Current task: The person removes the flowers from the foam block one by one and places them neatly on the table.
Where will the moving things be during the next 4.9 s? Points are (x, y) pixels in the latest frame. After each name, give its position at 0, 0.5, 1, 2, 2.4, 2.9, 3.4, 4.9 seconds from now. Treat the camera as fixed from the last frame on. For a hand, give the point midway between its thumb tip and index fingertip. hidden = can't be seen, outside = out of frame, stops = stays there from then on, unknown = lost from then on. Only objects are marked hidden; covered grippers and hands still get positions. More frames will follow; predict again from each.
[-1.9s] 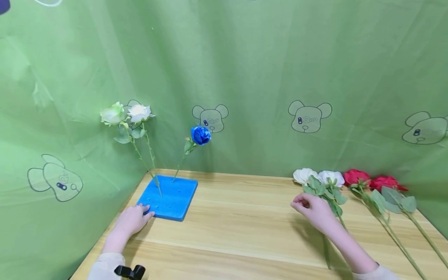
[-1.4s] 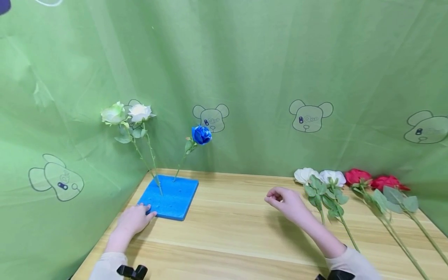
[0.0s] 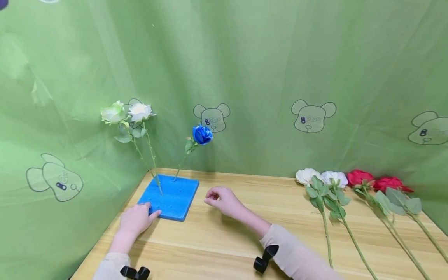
white artificial rose: (148, 137) (148, 137) (148, 137) (148, 137) (150, 137) (171, 141) (185, 143) (218, 161)
right hand: (217, 199) (194, 198) (178, 191) (171, 188) (171, 188) (174, 188) (175, 187) (186, 193)

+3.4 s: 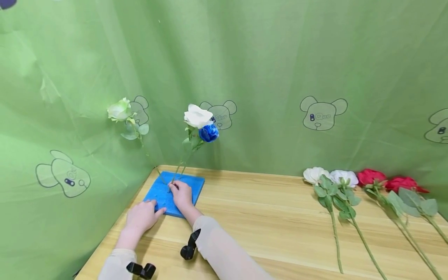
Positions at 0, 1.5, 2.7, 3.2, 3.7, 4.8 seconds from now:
white artificial rose: (190, 141) (224, 159) (238, 167) (245, 169) (261, 176) (283, 188)
right hand: (181, 184) (192, 191) (205, 203) (216, 209) (229, 219) (266, 230)

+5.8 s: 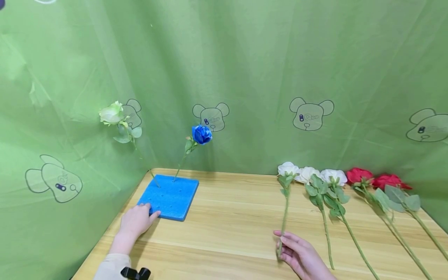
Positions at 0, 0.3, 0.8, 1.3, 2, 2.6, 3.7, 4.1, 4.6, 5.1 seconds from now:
white artificial rose: (288, 195) (290, 196) (295, 200) (297, 202) stops
right hand: (288, 234) (296, 237) (305, 236) (316, 235) (316, 226) (290, 209) (233, 201) (216, 193) (202, 187) (192, 181)

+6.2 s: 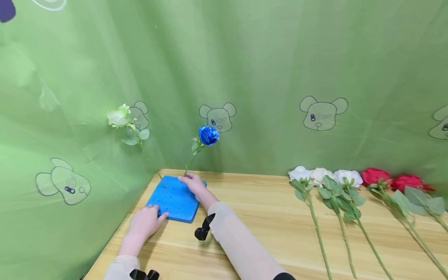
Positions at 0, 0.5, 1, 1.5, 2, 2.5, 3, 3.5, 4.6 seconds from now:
blue artificial rose: (198, 149) (184, 158) (191, 156) (194, 155) (196, 155) (190, 155) (197, 153) (206, 154) (226, 169)
right hand: (194, 175) (192, 176) (194, 175) (194, 173) (196, 172) (194, 172) (195, 172) (198, 179) (209, 191)

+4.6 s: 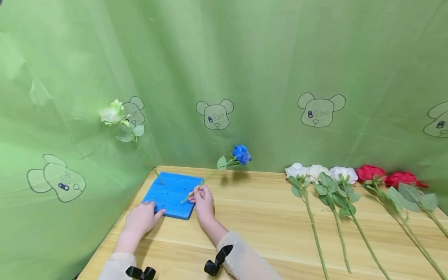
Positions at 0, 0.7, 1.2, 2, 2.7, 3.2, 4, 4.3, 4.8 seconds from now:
blue artificial rose: (223, 166) (231, 173) (247, 176) (262, 185) (271, 189) (275, 190) stops
right hand: (206, 188) (215, 200) (234, 205) (260, 216) (275, 214) (287, 215) (291, 217) (290, 220) (281, 211)

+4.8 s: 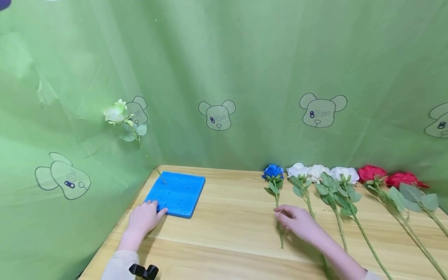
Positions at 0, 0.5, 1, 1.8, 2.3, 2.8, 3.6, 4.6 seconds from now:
pale green artificial rose: (137, 134) (137, 134) (137, 134) (137, 134) (137, 134) (137, 134) (136, 134) (161, 132)
right hand: (283, 210) (251, 192) (225, 192) (192, 195) (184, 188) (179, 183) (174, 178) (177, 176)

